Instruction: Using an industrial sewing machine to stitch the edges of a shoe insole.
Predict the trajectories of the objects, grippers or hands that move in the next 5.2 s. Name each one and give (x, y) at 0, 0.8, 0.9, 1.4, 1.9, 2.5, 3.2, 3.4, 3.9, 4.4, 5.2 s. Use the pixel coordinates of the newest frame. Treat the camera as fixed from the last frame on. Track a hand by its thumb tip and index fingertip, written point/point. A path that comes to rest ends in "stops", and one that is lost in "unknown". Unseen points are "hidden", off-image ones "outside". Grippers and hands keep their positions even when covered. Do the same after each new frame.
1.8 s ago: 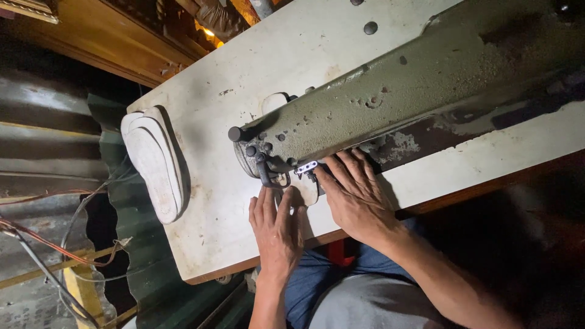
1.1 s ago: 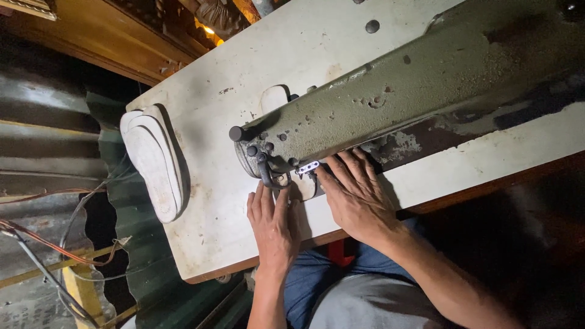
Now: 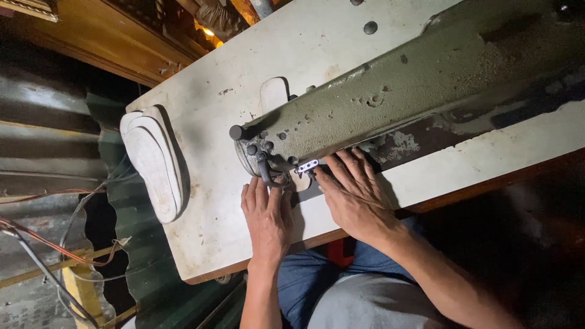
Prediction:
white shoe insole: (285, 136) (274, 127) (272, 128) (260, 131) (250, 142) (248, 164) (267, 202) (273, 198) (281, 204) (289, 205) (298, 201)
left hand: (283, 196)/(283, 179) (284, 191)/(275, 177) (285, 189)/(275, 172) (288, 189)/(270, 165) (292, 189)/(266, 166) (280, 187)/(267, 177) (293, 213)/(281, 196) (284, 219)/(262, 199) (283, 246)/(263, 230) (295, 263)/(280, 244) (311, 259)/(295, 240)

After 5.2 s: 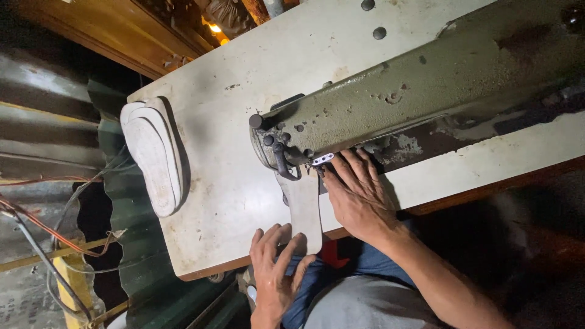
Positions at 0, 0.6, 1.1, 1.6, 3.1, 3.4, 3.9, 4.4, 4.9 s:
white shoe insole: (303, 199) (303, 194) (304, 188) (305, 184) (301, 168) (300, 163) (297, 156) (293, 150) (290, 144)
left hand: (313, 257)/(299, 237) (314, 249)/(299, 232) (320, 242)/(302, 225) (320, 238)/(303, 219) (325, 219)/(304, 198) (322, 215)/(303, 193) (320, 209)/(303, 187) (321, 204)/(301, 182) (318, 199)/(296, 174)

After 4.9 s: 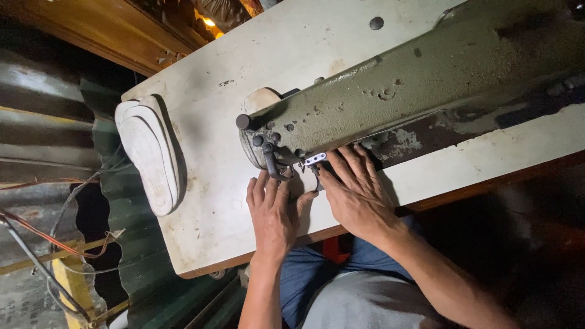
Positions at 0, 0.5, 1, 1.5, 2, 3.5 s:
white shoe insole: (284, 142) (281, 136) (279, 130) (269, 124) (267, 118) (267, 104)
left hand: (314, 197)/(291, 172) (310, 193)/(290, 169) (308, 184)/(285, 162) (305, 178)/(281, 157) (302, 174)/(280, 147) (283, 162)/(259, 121)

